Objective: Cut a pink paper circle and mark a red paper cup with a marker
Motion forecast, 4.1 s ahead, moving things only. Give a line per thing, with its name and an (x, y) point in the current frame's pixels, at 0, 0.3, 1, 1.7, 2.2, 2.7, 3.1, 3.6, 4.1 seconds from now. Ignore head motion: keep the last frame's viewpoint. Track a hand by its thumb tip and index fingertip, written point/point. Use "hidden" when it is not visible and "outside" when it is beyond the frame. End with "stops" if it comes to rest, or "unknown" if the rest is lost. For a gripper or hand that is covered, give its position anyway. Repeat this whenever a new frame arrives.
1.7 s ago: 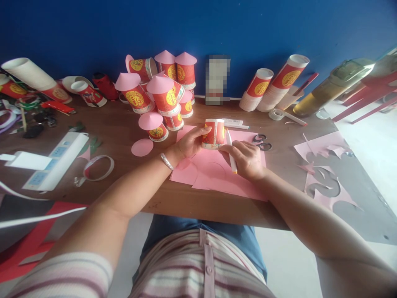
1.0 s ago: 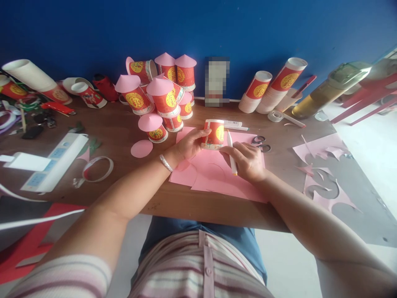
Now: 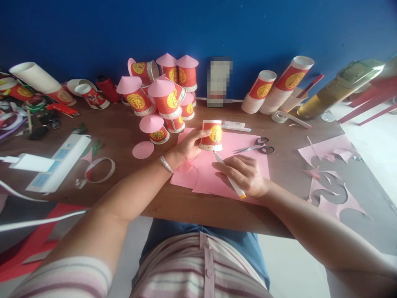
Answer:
red paper cup with gold emblem: (212, 135) (211, 135) (213, 138) (215, 136) (214, 137) (212, 136) (213, 137) (217, 142) (219, 144)
white marker with yellow end: (230, 176) (233, 166) (232, 159) (235, 158) (232, 160) (237, 165) (244, 156) (251, 155) (254, 163)
left hand: (211, 129)/(219, 129) (210, 129)/(219, 130) (215, 133)/(222, 135) (213, 134)/(221, 133) (214, 132)/(217, 132) (212, 131)/(218, 132) (210, 132)/(216, 132) (219, 142)/(223, 134) (223, 149)/(223, 139)
right hand: (217, 172)/(213, 166) (227, 163)/(217, 161) (230, 154)/(221, 156) (228, 152)/(224, 154) (223, 155)/(222, 153) (224, 158)/(219, 148) (232, 150)/(225, 148) (237, 148)/(229, 139) (237, 149)/(235, 149)

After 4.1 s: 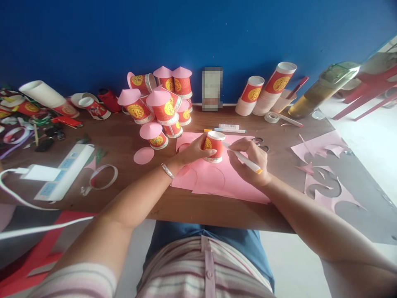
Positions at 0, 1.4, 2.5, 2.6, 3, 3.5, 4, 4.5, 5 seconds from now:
white marker with yellow end: (247, 161) (237, 161) (238, 162) (239, 163) (229, 175) (236, 166) (230, 165) (229, 166) (228, 168)
left hand: (219, 151)/(218, 141) (218, 150)/(220, 141) (214, 147)/(219, 144) (214, 147)/(219, 142) (213, 143)/(217, 141) (220, 156)/(221, 143) (222, 160)/(223, 141) (221, 157)/(221, 141) (220, 156)/(220, 143)
right hand: (231, 150)/(229, 150) (228, 154)/(222, 152) (229, 153)/(227, 156) (231, 153)/(227, 157) (218, 169)/(213, 172) (224, 158)/(220, 157) (224, 157)/(215, 155) (224, 159)/(215, 158) (224, 161)/(213, 159)

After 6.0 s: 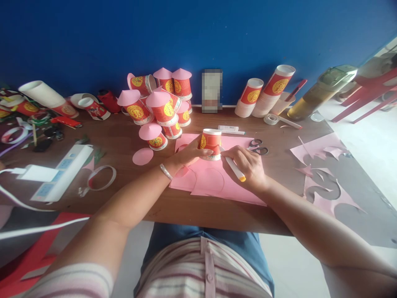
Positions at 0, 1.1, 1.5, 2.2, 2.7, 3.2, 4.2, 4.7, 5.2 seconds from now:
white marker with yellow end: (233, 166) (229, 168) (229, 163) (231, 163) (235, 159) (237, 159) (236, 162) (234, 164) (239, 163)

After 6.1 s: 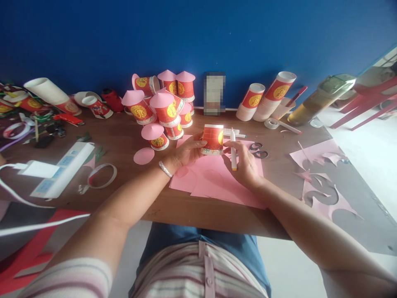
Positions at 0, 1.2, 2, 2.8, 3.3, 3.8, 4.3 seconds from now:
red paper cup with gold emblem: (213, 139) (213, 142) hidden (215, 145) stops
white marker with yellow end: (234, 150) (229, 156) (220, 164) (240, 168) (230, 168) (229, 167) (236, 163)
left hand: (208, 141)/(216, 137) (221, 152)/(222, 145) unknown
right hand: (225, 155)/(224, 146) (230, 156)/(217, 152) (217, 161)/(213, 166) (228, 160)/(223, 155) (227, 162)/(220, 161) (226, 160)/(219, 159) (233, 157)/(225, 156)

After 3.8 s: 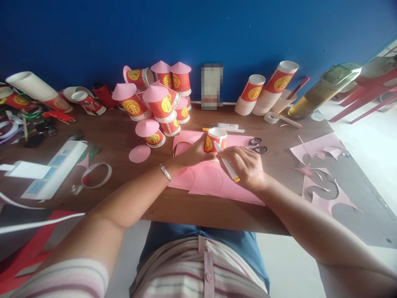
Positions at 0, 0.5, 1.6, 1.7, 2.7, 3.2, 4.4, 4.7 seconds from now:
white marker with yellow end: (227, 164) (234, 160) (233, 162) (233, 162) (224, 167) stops
left hand: (224, 158)/(220, 141) (222, 153)/(219, 143) (219, 152)/(218, 144) (219, 152)/(217, 144) (224, 157)/(222, 138) (223, 159)/(222, 138) (224, 157)/(222, 137) (220, 154)/(216, 139)

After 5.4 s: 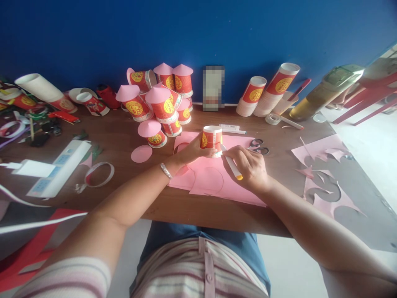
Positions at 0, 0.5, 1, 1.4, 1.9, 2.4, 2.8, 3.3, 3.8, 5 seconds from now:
white marker with yellow end: (232, 164) (224, 168) (228, 165) (232, 163) (234, 164) (231, 164) (231, 164) (229, 166) (238, 153) (238, 141)
left hand: (222, 152)/(216, 146) (225, 156)/(221, 140) (223, 154)/(219, 140) (223, 153)/(217, 144) (221, 152)/(216, 144) (223, 155)/(217, 143) (222, 154)/(218, 143) (221, 154)/(215, 144) (221, 151)/(218, 143) (207, 129)/(207, 136)
right hand: (230, 157)/(223, 157) (223, 162)/(215, 162) (226, 158)/(219, 159) (232, 156)/(224, 156) (231, 157)/(224, 157) (228, 157)/(220, 155) (228, 156)/(221, 156) (227, 159)/(221, 160) (234, 152)/(225, 148) (231, 148)/(230, 147)

